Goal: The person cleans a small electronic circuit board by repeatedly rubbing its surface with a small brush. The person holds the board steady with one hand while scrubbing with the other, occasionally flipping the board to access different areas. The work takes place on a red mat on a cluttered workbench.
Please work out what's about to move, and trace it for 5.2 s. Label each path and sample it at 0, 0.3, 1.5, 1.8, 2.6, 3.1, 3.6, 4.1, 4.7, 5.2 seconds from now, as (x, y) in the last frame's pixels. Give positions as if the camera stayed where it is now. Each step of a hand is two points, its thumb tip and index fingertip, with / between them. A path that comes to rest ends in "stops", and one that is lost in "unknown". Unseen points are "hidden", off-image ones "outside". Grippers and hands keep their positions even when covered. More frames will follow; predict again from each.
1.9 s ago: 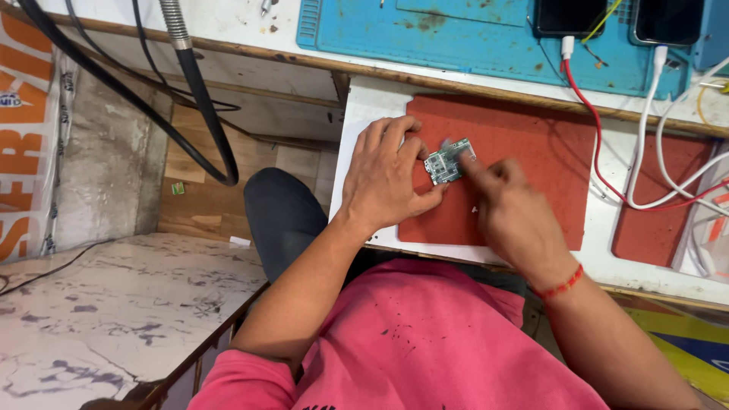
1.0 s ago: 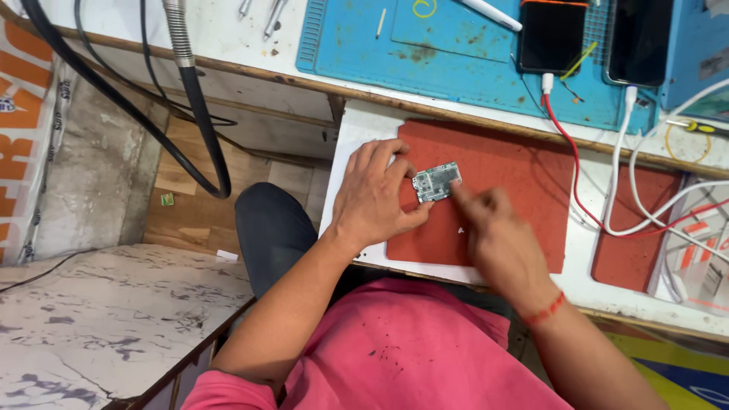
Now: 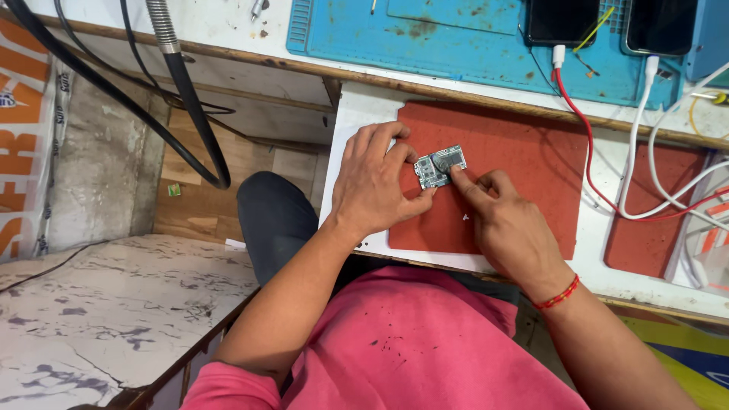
small grey cleaning brush: (443, 162) (453, 159) (468, 153) (456, 155) (441, 163) (448, 150) (450, 150) (438, 160) (443, 149) (439, 174)
right hand: (484, 210)/(455, 170) (487, 199)/(463, 162) (500, 194)/(478, 157) (493, 204)/(470, 161) (480, 207)/(450, 167) (481, 198)/(461, 159) (477, 194)/(460, 157) (472, 208)/(448, 167) (474, 195)/(451, 157) (473, 217)/(450, 176)

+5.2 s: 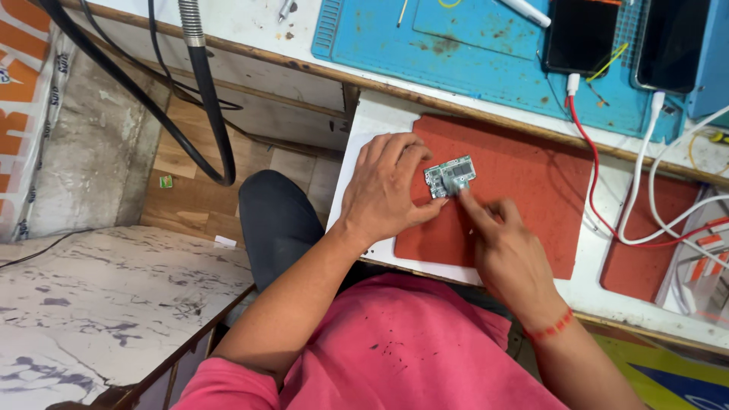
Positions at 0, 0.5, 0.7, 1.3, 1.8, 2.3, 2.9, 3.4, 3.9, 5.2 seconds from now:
small grey cleaning brush: (451, 184) (440, 177) (445, 174) (462, 154) (463, 159) (461, 163) (450, 181) (445, 171) (463, 159) (440, 184)
left hand: (438, 203)/(426, 158) (439, 201)/(424, 160) (439, 200)/(425, 164) (437, 199)/(420, 168) (437, 198)/(422, 168) (437, 199)/(421, 170) (438, 199)/(422, 170) (438, 198)/(423, 169) (438, 200)/(420, 172) (437, 199)/(424, 168)
right hand: (482, 230)/(462, 188) (479, 224)/(453, 185) (477, 216)/(459, 176) (485, 200)/(472, 159) (485, 205)/(474, 164) (483, 206)/(469, 169) (482, 228)/(460, 187) (476, 216)/(456, 175) (486, 204)/(474, 165) (476, 233)/(451, 190)

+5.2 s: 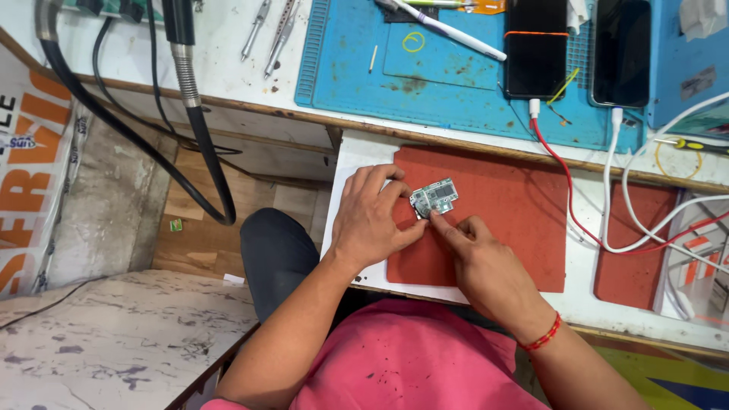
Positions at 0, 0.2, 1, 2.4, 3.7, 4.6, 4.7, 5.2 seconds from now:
small grey cleaning brush: (424, 208) (426, 204) (442, 184) (452, 190) (449, 188) (459, 182) (444, 193) (435, 205)
right hand: (463, 253)/(434, 214) (465, 248)/(437, 209) (472, 226)/(455, 188) (476, 225)/(461, 192) (471, 228)/(458, 192) (482, 221)/(467, 187) (470, 236)/(456, 195) (467, 248)/(445, 209)

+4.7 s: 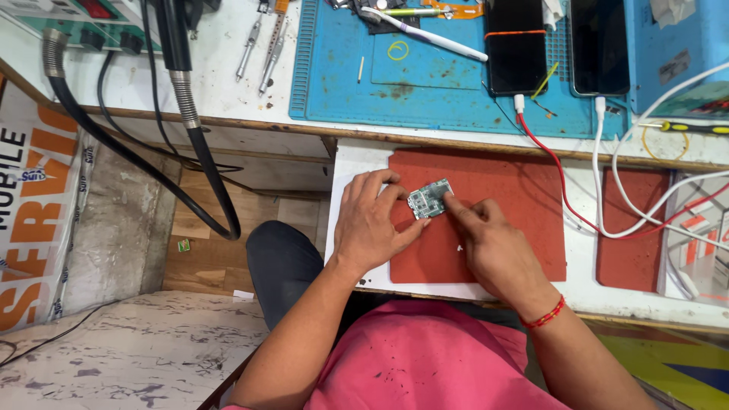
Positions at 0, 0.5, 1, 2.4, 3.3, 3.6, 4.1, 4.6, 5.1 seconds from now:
small grey cleaning brush: (437, 192) (430, 205) (436, 190) (428, 194) (434, 196) (440, 195) (440, 197) (440, 184) (421, 204)
right hand: (466, 233)/(449, 194) (464, 245)/(439, 209) (465, 229)/(446, 194) (462, 232)/(439, 198) (468, 242)/(446, 201) (473, 237)/(451, 201) (471, 233)/(447, 196) (471, 224)/(450, 188) (463, 244)/(432, 207)

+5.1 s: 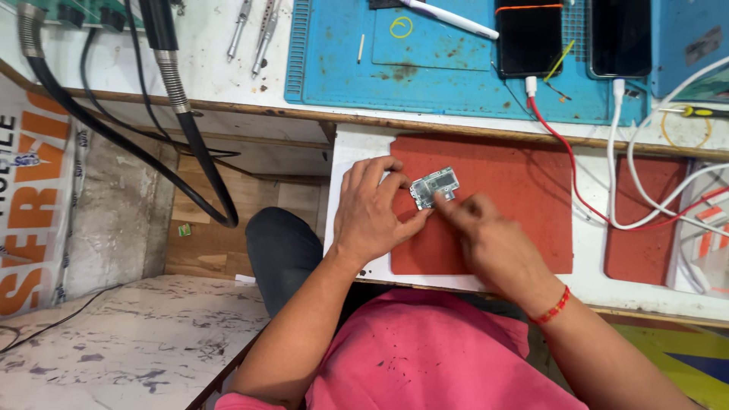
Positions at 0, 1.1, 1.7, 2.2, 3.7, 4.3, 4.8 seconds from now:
small grey cleaning brush: (427, 191) (437, 171) (425, 189) (437, 173) (431, 185) (440, 172) (437, 171)
right hand: (470, 233)/(438, 195) (467, 211)/(448, 176) (464, 229)/(438, 194) (465, 210)/(449, 176) (468, 228)/(441, 190) (470, 214)/(452, 175) (467, 210)/(449, 174)

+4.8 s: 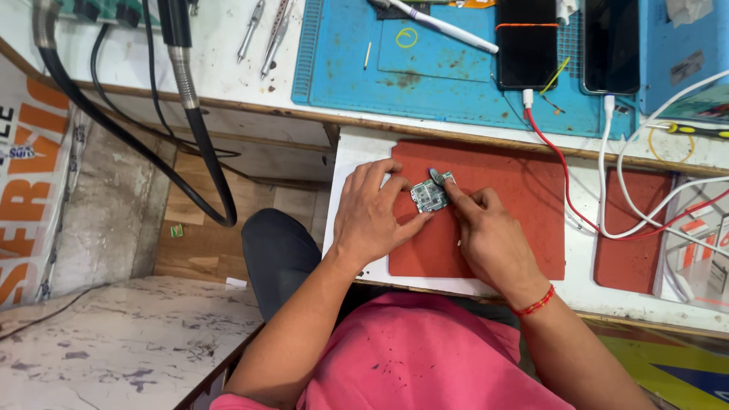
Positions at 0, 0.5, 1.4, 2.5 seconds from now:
small grey cleaning brush: (437, 178) (414, 189) (424, 199) (441, 183)
left hand: (426, 217)/(406, 189) (423, 224)/(409, 181) (423, 222)/(406, 204) (425, 225)/(405, 200)
right hand: (466, 217)/(449, 181) (456, 233)/(429, 197) (468, 242)/(435, 204) (471, 224)/(452, 191)

